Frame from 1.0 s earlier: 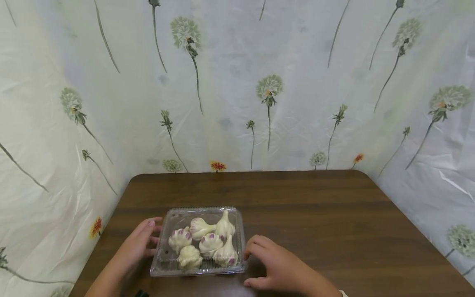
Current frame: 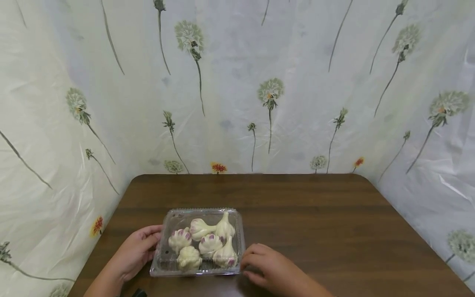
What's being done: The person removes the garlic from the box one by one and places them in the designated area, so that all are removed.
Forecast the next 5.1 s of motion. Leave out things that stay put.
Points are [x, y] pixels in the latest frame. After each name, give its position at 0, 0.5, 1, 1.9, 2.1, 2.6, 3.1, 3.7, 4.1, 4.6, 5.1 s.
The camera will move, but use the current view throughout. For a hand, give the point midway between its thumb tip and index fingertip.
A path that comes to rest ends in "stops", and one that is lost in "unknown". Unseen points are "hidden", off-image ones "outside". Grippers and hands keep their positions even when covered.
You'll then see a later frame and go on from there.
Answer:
clear plastic clamshell box: [199, 242] [199, 242] [198, 242] [199, 239] [199, 239] [199, 237] [199, 231] stops
right hand: [251, 267] [250, 263] [249, 267] [257, 238] [256, 232] [256, 217] [256, 203] [256, 191] [257, 190] [258, 193] [255, 198]

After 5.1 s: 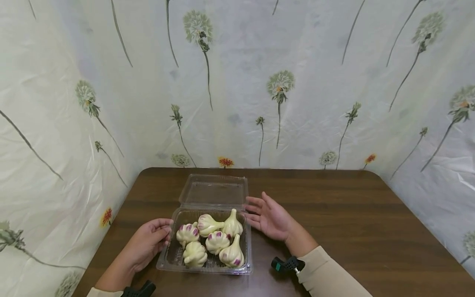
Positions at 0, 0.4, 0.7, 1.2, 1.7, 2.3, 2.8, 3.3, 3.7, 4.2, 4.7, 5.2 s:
right hand: [262, 194] [259, 201] [258, 208] [255, 212] [249, 223] [242, 241] [241, 247] [242, 250] [240, 250] [239, 250] [239, 248] [239, 243]

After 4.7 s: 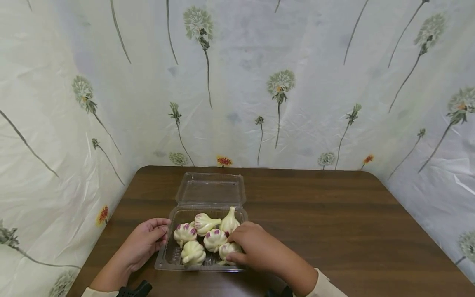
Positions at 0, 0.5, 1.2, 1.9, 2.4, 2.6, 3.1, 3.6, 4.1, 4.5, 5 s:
purple-streaked garlic bulb: [229, 252] [229, 250] [227, 243] [229, 237] [235, 227] [237, 224] [243, 220] [254, 218] [266, 217] [273, 218] [282, 217]
right hand: [237, 247] [237, 243] [237, 236] [240, 230] [246, 221] [248, 218] [255, 214] [266, 213] [277, 212] [284, 212] [294, 210]

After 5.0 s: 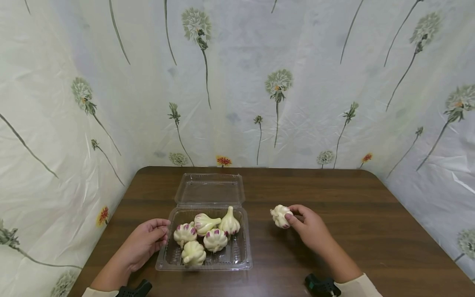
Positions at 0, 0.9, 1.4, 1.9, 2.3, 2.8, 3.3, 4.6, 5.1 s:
purple-streaked garlic bulb: [281, 216] [298, 218] [302, 217] stops
right hand: [293, 209] [308, 209] [312, 209] [315, 210] [314, 211] [314, 210] [317, 205] [269, 225] [249, 236]

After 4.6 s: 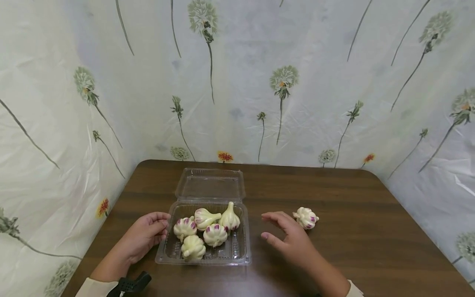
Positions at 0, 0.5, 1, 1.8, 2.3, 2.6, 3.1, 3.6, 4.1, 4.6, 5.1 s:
right hand: [269, 222] [249, 233] [235, 233] [217, 235] [210, 239] [206, 241] [204, 243] [202, 245] stops

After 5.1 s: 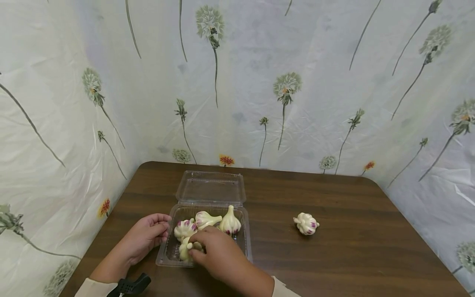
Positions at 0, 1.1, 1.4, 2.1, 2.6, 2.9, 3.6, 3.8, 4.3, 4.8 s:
cream-white garlic bulb: [191, 249] [195, 233] [201, 229] [227, 224] [248, 222] [261, 220] [286, 220] [292, 220] [308, 219] [321, 218]
right hand: [200, 245] [211, 224] [217, 220] [242, 217] [263, 217] [275, 217] [299, 217] [305, 217] [321, 217] [334, 216]

